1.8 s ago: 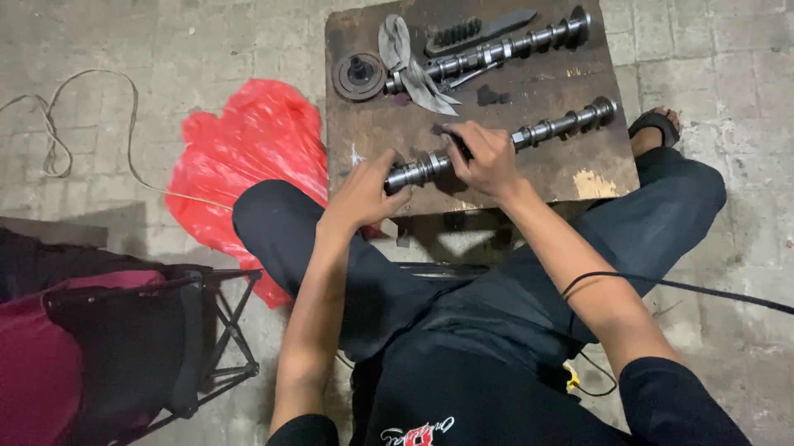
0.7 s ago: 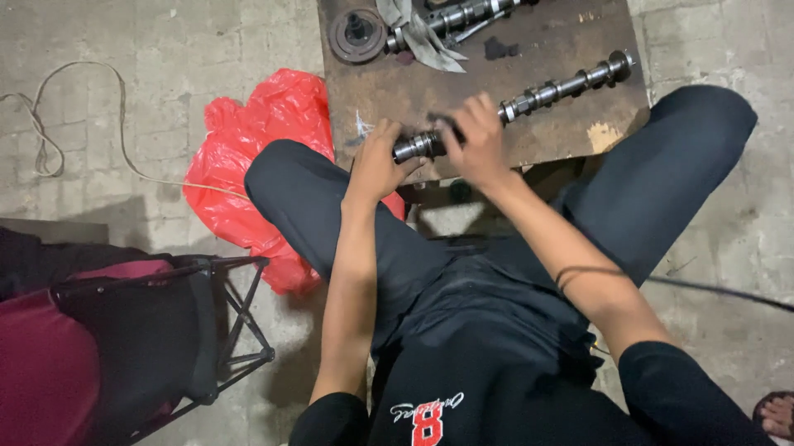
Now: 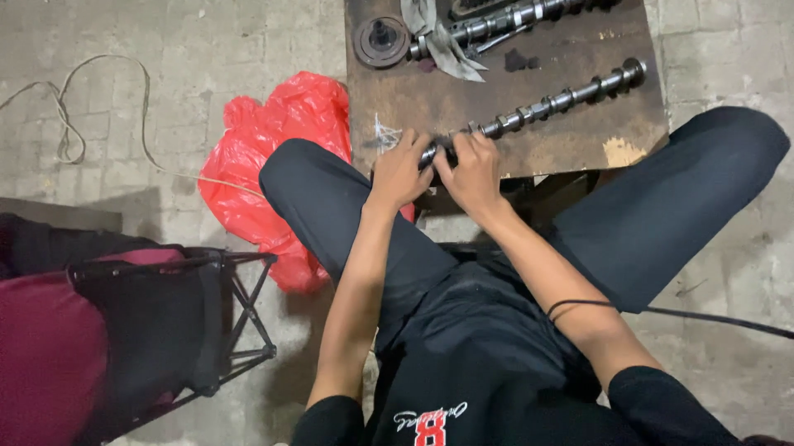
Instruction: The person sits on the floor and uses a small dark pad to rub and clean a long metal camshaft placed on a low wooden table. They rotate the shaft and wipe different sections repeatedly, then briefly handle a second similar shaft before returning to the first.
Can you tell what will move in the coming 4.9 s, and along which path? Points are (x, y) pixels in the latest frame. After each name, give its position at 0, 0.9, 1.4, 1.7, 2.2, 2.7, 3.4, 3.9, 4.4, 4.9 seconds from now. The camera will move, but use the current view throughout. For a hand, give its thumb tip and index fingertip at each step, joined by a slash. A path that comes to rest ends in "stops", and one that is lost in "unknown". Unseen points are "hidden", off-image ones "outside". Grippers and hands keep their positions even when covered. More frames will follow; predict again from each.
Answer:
long steel camshaft: (526, 115) (522, 103) (506, 105) (505, 106) (506, 127) (527, 156) (525, 161) (529, 148) stops
small dark abrasive pad: (447, 146) (452, 140) (443, 139) (441, 142) (451, 141) (466, 170) (465, 163) (467, 155) (461, 159) (459, 157)
left hand: (432, 168)/(428, 150) (441, 155)/(430, 129) (429, 155)/(421, 137) (428, 153)/(422, 136) (419, 162)/(418, 133) (443, 193)/(444, 158) (435, 195)/(441, 159) (431, 181)/(437, 152) (436, 183)/(437, 153) (439, 173)/(443, 146)
right hand: (442, 148)/(455, 158) (446, 143)/(456, 146) (434, 145)/(447, 142) (437, 146)/(451, 141) (451, 144)/(464, 131) (465, 183)/(478, 171) (456, 174)/(470, 170) (461, 168)/(474, 162) (460, 176)/(470, 168) (454, 173)/(466, 171)

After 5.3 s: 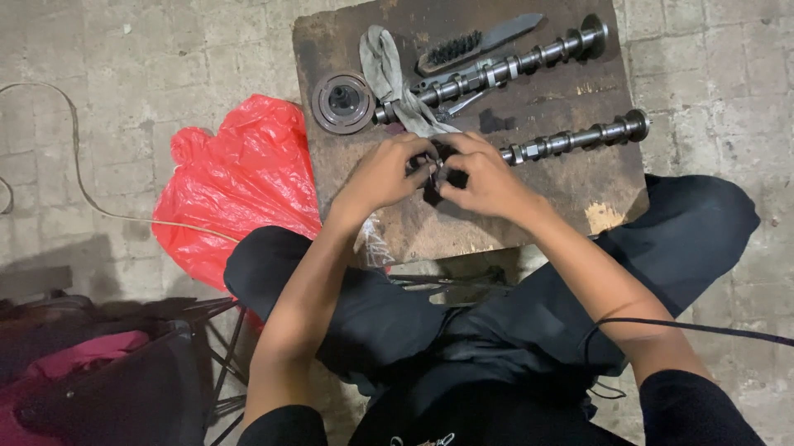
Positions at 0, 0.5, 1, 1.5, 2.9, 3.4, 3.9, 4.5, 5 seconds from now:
small dark abrasive pad: (442, 161) (443, 160) (446, 157) (443, 150) (466, 143) (464, 143) (464, 148) (467, 142) (440, 149)
right hand: (438, 185)/(446, 176) (440, 177)/(446, 171) (443, 175)/(445, 172) (435, 177)/(450, 164) (463, 172)/(465, 149) (462, 173)/(465, 148) (458, 174)/(465, 150) (462, 159)/(471, 136) (428, 166)/(439, 154)

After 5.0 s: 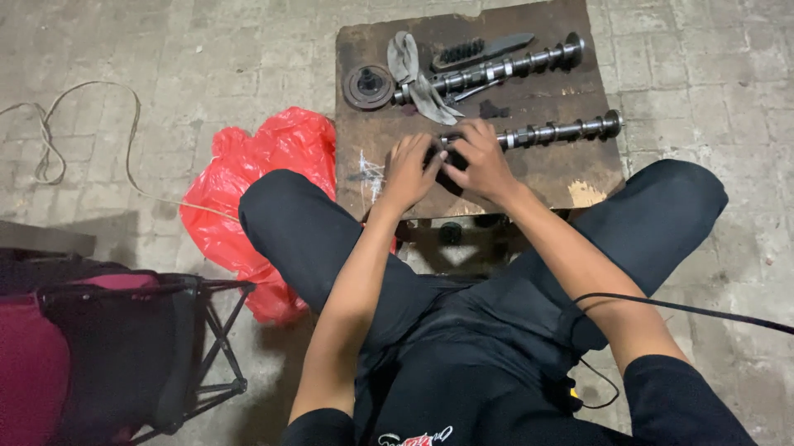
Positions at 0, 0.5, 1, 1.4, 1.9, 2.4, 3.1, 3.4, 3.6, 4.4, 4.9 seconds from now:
small dark abrasive pad: (452, 146) (468, 138) (466, 140) (466, 138) (466, 134) (473, 146) (468, 147) (468, 145) (485, 142) (512, 118) (519, 129)
left hand: (445, 154)/(438, 151) (452, 157)/(442, 137) (463, 141)/(464, 138) (463, 139)/(466, 136) (460, 140)/(464, 138) (464, 154)/(472, 149) (459, 147)/(465, 144) (460, 147)/(464, 141) (450, 158)/(440, 139) (445, 163)/(435, 151) (444, 164)/(432, 153)
right hand: (440, 161)/(450, 150) (459, 146)/(459, 131) (469, 148)/(473, 133) (465, 142)/(470, 130) (471, 137)/(473, 132) (466, 165)/(481, 149) (466, 159)/(472, 142) (468, 154)/(473, 143) (472, 151)/(480, 142) (505, 125)/(510, 124) (508, 141)/(512, 137)

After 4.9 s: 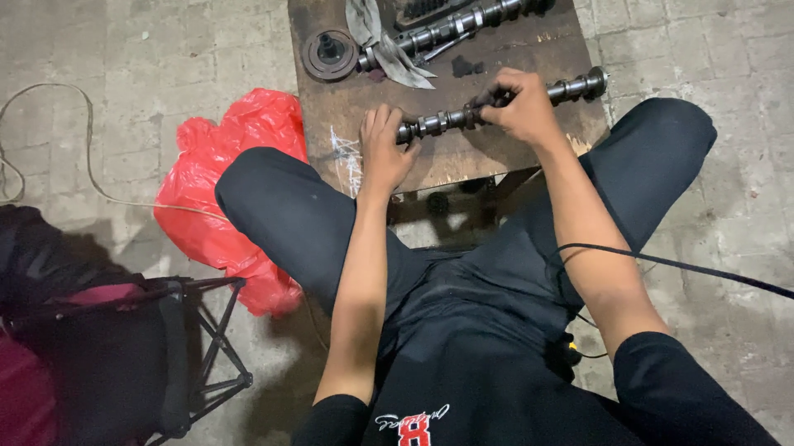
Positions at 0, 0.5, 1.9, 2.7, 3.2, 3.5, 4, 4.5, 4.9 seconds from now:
long steel camshaft: (494, 110) (488, 124) (485, 129) (488, 135) stops
small dark abrasive pad: (491, 98) (479, 113) (483, 100) (484, 103) (469, 116) (466, 118) (464, 115) (466, 115) (513, 12)
left hand: (417, 140)/(404, 129) (404, 147)/(397, 136) (426, 147)/(416, 120) (425, 159)/(425, 123) (430, 150)/(424, 124) (430, 146)/(420, 128) (431, 147)/(416, 129) (434, 149)/(416, 129) (433, 155)/(419, 127)
right hand: (481, 111)/(485, 107) (475, 126)/(479, 114) (476, 105)/(482, 95) (476, 105)/(481, 101) (460, 119)/(464, 120) (465, 130)/(470, 126) (464, 128)/(470, 123) (463, 128)/(470, 124) (490, 17)/(502, 39)

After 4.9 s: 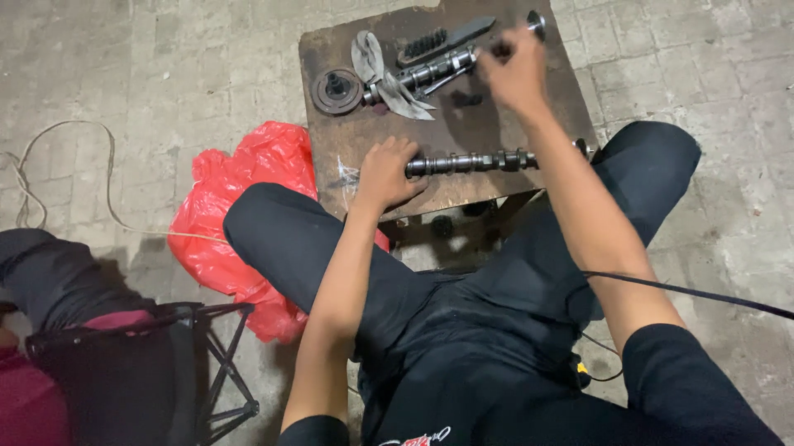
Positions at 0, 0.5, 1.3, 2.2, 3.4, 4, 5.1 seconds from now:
small dark abrasive pad: (496, 51) (461, 103) (452, 147) (454, 147) stops
left hand: (429, 181)/(414, 155) (438, 173)/(424, 143) stops
right hand: (476, 56)/(488, 74) (452, 112)/(452, 112) (450, 158)/(451, 151) (448, 158)/(450, 150) (454, 157)/(463, 151) (456, 148)/(462, 144) (451, 161)/(462, 153)

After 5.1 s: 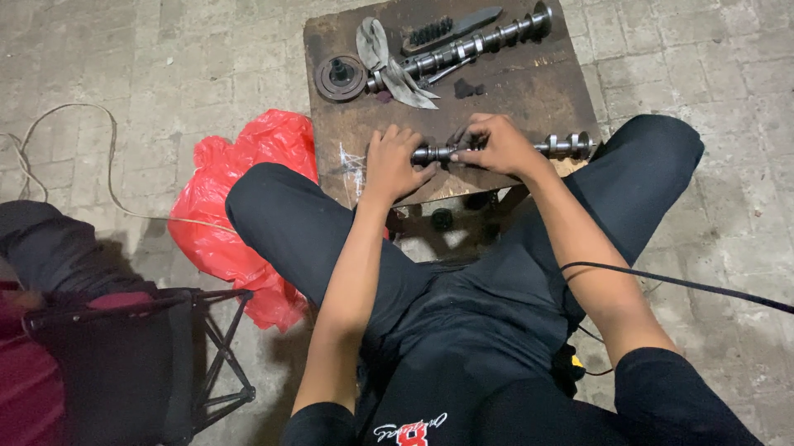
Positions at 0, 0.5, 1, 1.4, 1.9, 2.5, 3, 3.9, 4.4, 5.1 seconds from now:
left hand: (436, 168)/(419, 151) (436, 164)/(418, 151) (434, 163)/(418, 148) (437, 163)/(418, 148) (447, 161)/(426, 143) (460, 147)/(452, 142) (453, 134)/(453, 135) (455, 146)/(457, 127) (447, 136)/(451, 128) (450, 142)/(454, 131)
right hand: (453, 159)/(465, 151) (455, 156)/(463, 148) (457, 164)/(464, 146) (455, 148)/(461, 147) (459, 146)/(466, 145) (469, 131)/(460, 126) (455, 147)/(459, 141) stops

